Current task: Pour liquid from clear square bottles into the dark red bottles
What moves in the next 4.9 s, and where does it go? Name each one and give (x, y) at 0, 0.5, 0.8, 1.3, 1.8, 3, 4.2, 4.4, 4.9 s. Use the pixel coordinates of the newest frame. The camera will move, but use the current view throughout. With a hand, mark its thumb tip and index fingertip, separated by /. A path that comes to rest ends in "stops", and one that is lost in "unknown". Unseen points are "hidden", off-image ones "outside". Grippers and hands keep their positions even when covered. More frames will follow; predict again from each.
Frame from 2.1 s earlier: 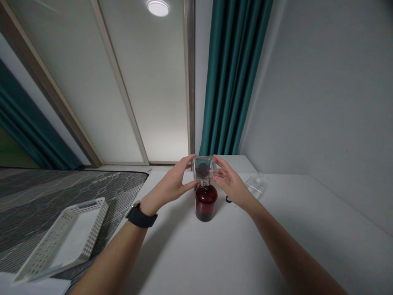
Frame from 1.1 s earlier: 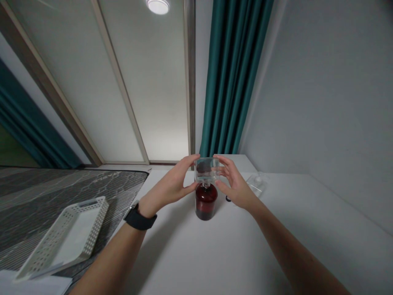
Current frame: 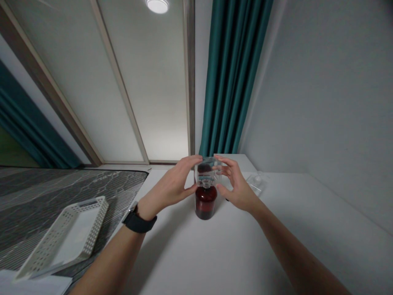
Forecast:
clear square bottle: (208, 172) (208, 173) (208, 174) (208, 174) (208, 175) (201, 169) (174, 187) (179, 190) (179, 192)
left hand: (198, 183)/(205, 160) (198, 184)/(207, 164) (199, 184)/(207, 166) (199, 184)/(206, 166) (198, 183)/(206, 168) (196, 179)/(192, 158) (167, 188)/(169, 185) (171, 190)/(173, 187) (171, 190)/(175, 186)
right hand: (216, 184)/(217, 160) (216, 187)/(219, 163) (217, 189)/(218, 165) (217, 188)/(218, 166) (217, 189)/(218, 167) (217, 176)/(216, 159) (208, 206)/(214, 177) (210, 205)/(219, 180) (209, 204)/(217, 181)

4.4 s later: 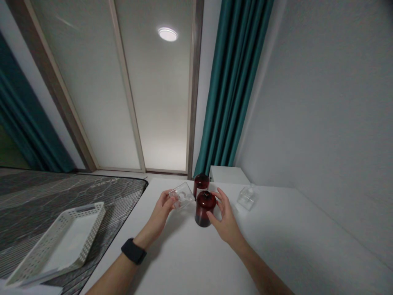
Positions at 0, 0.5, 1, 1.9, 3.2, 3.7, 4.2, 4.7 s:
clear square bottle: (182, 197) (182, 199) (187, 205) (198, 219) (209, 237) (204, 233) (196, 228) (198, 230)
white pump cap: hidden hidden hidden (234, 207) (233, 207) (237, 201) (227, 218) (210, 223)
left hand: (176, 196)/(177, 194) (175, 196)/(178, 193) (180, 200)/(183, 197) (196, 234)/(194, 203) (201, 253)/(205, 226) (199, 250)/(201, 221) (197, 242)/(197, 214) (199, 242)/(197, 221)
right hand: (209, 211)/(217, 189) (207, 211)/(215, 190) (216, 210)/(220, 193) (202, 234)/(207, 200) (231, 207)/(230, 202) (234, 200)/(234, 196) (223, 218)/(220, 216) (209, 227)/(201, 215)

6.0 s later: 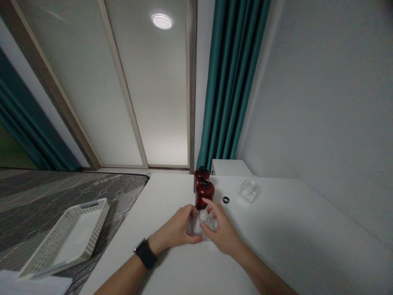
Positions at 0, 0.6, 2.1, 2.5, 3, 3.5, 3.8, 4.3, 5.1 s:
clear square bottle: (200, 225) (200, 224) (200, 225) (200, 226) (201, 216) (203, 220) stops
white pump cap: (204, 216) (204, 215) (204, 216) (203, 216) (200, 204) (192, 212) (190, 211) (188, 211) (189, 216)
left hand: (199, 241)/(198, 217) (200, 241)/(198, 217) (200, 241)/(199, 217) (199, 241)/(199, 216) (200, 227)/(198, 206) (197, 215)/(191, 214) (196, 214)/(187, 216) (194, 214)/(185, 216) (195, 219)/(187, 221)
right hand: (205, 224)/(201, 200) (205, 224)/(203, 199) (204, 225)/(202, 199) (206, 223)/(201, 202) (205, 225)/(208, 195) (202, 232)/(204, 198) (201, 233)/(201, 200) (200, 232)/(201, 199) (201, 238)/(200, 200)

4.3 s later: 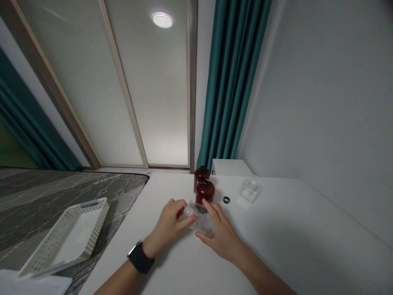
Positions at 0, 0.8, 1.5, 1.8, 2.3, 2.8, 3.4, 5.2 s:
clear square bottle: (202, 220) (203, 223) (204, 222) (201, 220) (201, 219) (201, 231) (236, 205) (249, 204)
white pump cap: (188, 211) (189, 216) (189, 214) (195, 209) (198, 211) (208, 220) (238, 197) (251, 196)
left hand: (194, 214)/(185, 217) (195, 219)/(187, 221) (194, 214)/(192, 212) (203, 232)/(200, 204) (193, 230)/(196, 203) (193, 217)/(197, 214) (197, 218)/(203, 217) (200, 224)/(206, 227)
right hand: (200, 232)/(202, 199) (201, 239)/(200, 200) (201, 236)/(202, 199) (200, 233)/(206, 198) (207, 233)/(209, 195) (201, 244)/(201, 203) (232, 211)/(230, 194) (225, 211)/(217, 201)

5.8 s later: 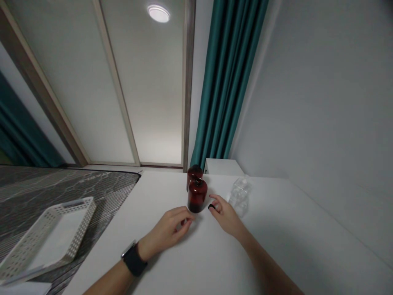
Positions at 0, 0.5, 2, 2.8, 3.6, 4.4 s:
dark red bottle: (197, 196) (197, 196) (199, 217) (201, 216) (198, 216) (199, 213)
small black cap: (212, 207) hidden (212, 202) (214, 199) (209, 205) (206, 200)
left hand: (190, 220)/(196, 224) (186, 210)/(189, 194) (193, 227)/(194, 201) (201, 233)/(196, 200) (197, 233)/(197, 201) (201, 229)/(195, 198)

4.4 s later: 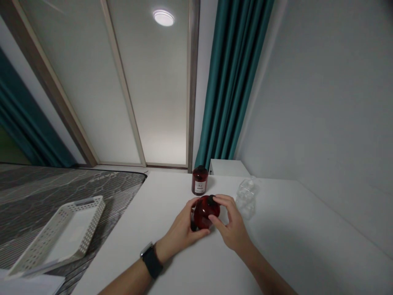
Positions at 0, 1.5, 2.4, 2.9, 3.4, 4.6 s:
left hand: (208, 231)/(201, 199) (204, 226)/(204, 197) (201, 223)/(203, 197) (199, 221)/(203, 200) (199, 220)/(203, 201) (198, 210)/(203, 200)
right hand: (212, 213)/(212, 200) (214, 213)/(213, 196) (216, 210)/(214, 196) (218, 207)/(217, 189) (219, 207)/(217, 189) (215, 207)/(213, 190)

